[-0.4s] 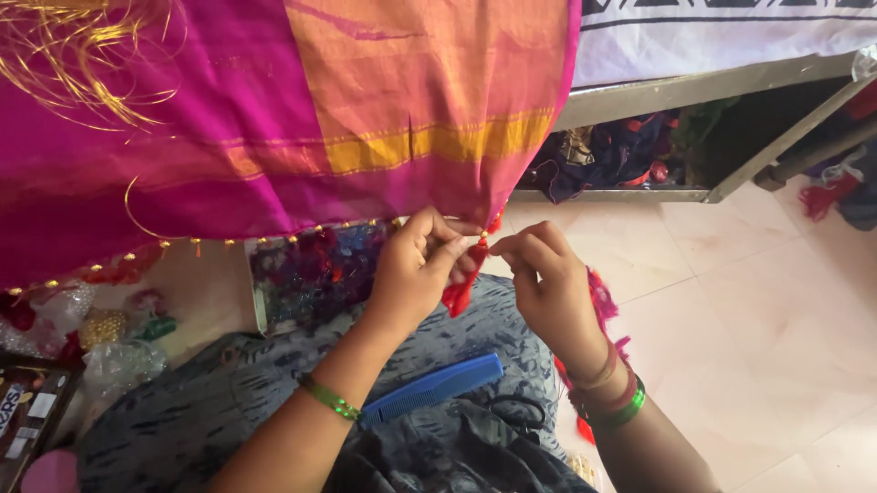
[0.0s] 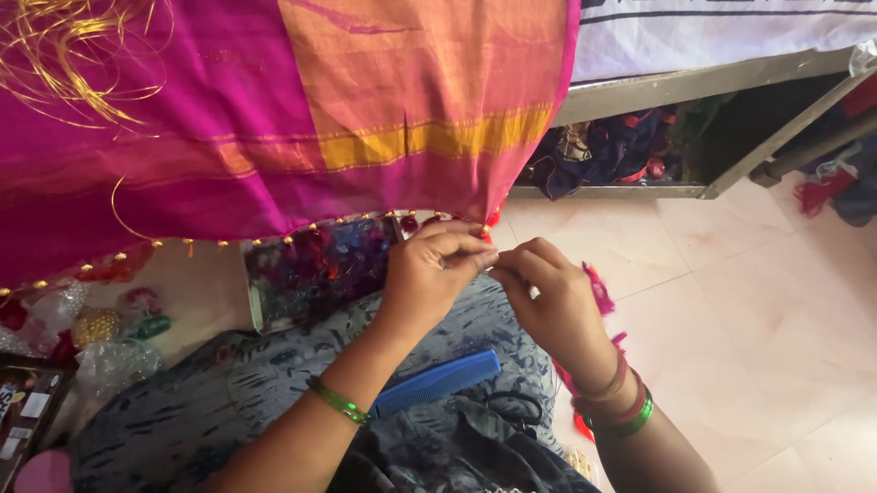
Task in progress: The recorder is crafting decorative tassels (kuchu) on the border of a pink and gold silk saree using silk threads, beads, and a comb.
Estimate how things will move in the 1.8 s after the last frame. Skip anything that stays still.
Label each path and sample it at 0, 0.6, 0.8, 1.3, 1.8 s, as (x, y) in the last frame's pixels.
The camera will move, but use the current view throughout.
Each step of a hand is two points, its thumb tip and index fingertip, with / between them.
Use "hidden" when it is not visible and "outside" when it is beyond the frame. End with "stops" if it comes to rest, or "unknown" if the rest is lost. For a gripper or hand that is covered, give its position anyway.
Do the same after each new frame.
red silk thread tassel: (467, 279) (473, 276) (469, 275) (474, 275) (484, 263)
left hand: (489, 257)/(488, 246) (478, 247)/(478, 243) (477, 252)/(469, 251) (486, 252)/(483, 252) (476, 233)/(471, 237)
right hand: (500, 273)/(499, 262) (491, 249)/(497, 230) (495, 255)/(484, 241) (513, 259)/(503, 242) (533, 246)/(533, 245)

